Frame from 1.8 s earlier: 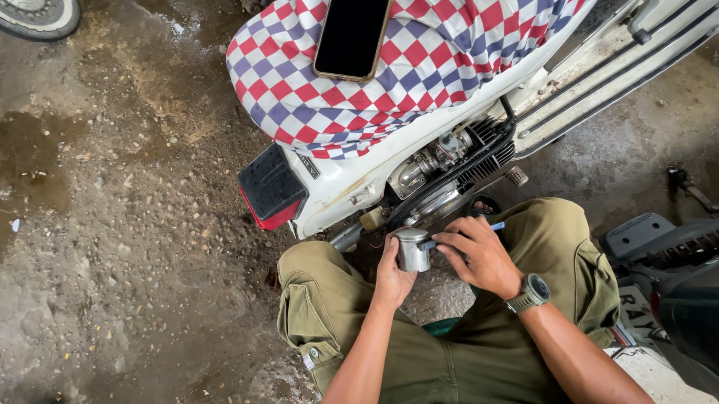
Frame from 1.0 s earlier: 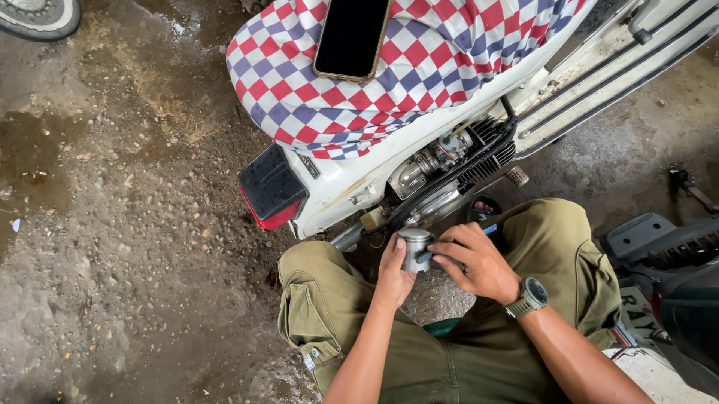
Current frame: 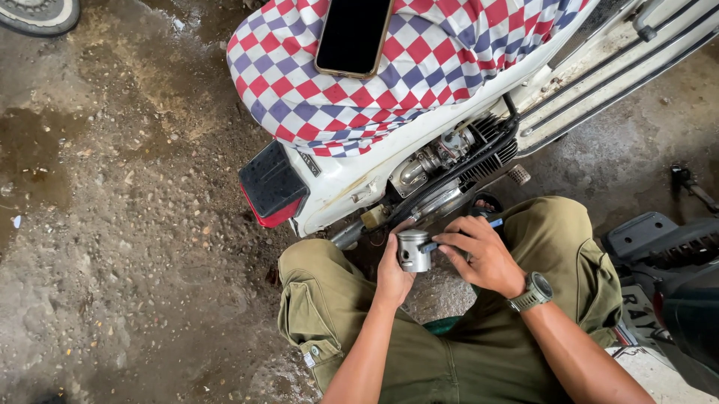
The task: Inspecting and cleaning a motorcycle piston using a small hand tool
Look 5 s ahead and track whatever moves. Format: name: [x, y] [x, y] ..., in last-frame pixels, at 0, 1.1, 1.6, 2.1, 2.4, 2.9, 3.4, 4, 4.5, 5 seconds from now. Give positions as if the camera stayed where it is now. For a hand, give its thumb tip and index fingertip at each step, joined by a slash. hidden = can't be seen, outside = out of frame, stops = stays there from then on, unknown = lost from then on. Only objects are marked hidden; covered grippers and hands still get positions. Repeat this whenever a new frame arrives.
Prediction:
left hand: [390, 234]/[412, 220] [392, 238]/[412, 223] [390, 236]/[413, 222] [391, 236]/[413, 218] [408, 243]/[413, 221] [410, 244]/[413, 222] [413, 244]/[415, 225] [409, 244]/[415, 227] stops
right hand: [442, 247]/[438, 243] [440, 247]/[437, 242] [439, 254]/[434, 248] [433, 259]/[428, 254] [438, 256]/[433, 249] [435, 258]/[430, 252] [439, 252]/[434, 246] [437, 254]/[433, 247] [440, 252]/[435, 245] [433, 261]/[429, 255]

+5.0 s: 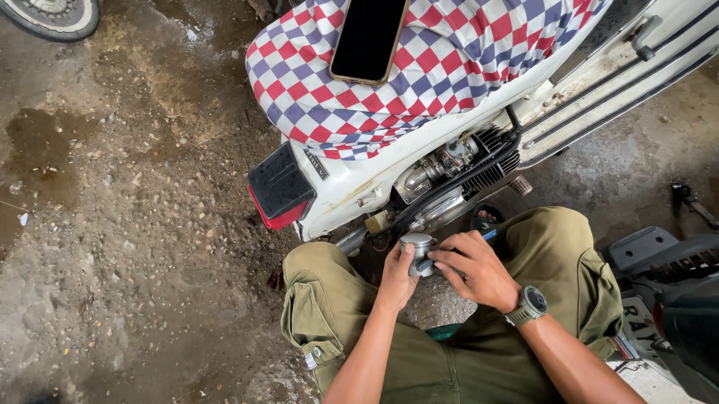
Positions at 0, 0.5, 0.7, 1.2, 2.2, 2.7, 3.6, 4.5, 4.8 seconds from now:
silver metal piston: [418, 255] [417, 254] [416, 256] [414, 254] [414, 235] [416, 227] stops
blue-handled scraping tool: [456, 249] [454, 252] [462, 248] [456, 254] [466, 227] [458, 219] [460, 224] [463, 217] [462, 217]
left hand: [410, 245]/[421, 232] [408, 245]/[411, 239] [407, 244]/[411, 243] [404, 243]/[412, 239] [409, 222]/[416, 215] [405, 214]/[406, 204] stops
right hand: [437, 264]/[432, 258] [436, 267]/[430, 260] [442, 258]/[437, 252] [438, 266]/[432, 260] [451, 239]/[442, 230] [442, 229]/[432, 223] [445, 234]/[435, 227] [453, 227]/[440, 219] [451, 226]/[440, 218]

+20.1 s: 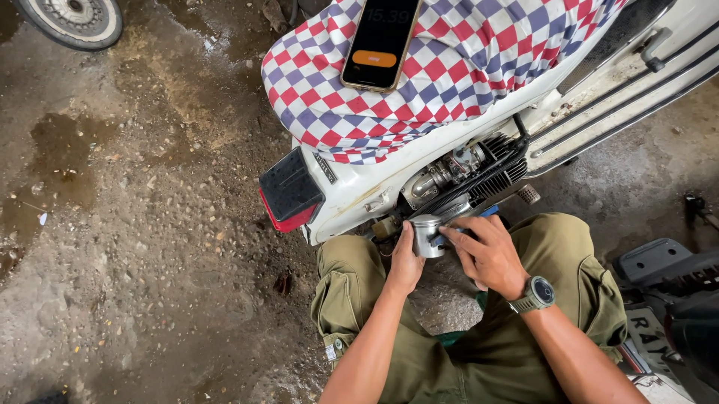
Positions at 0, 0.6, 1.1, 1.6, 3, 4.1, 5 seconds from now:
blue-handled scraping tool: [465, 226] [466, 226] [470, 222] [468, 224] [473, 183] [466, 111] [463, 233]
left hand: [412, 219]/[415, 214] [415, 217]/[415, 212] [413, 217]/[413, 212] [414, 219]/[415, 212] [396, 223]/[431, 217] [395, 220]/[427, 217] [405, 219]/[423, 213]
right hand: [455, 238]/[441, 230] [454, 240]/[441, 232] [458, 232]/[447, 225] [455, 239]/[443, 229] [456, 188]/[462, 156] [484, 113]/[452, 62] [453, 232]/[450, 222]

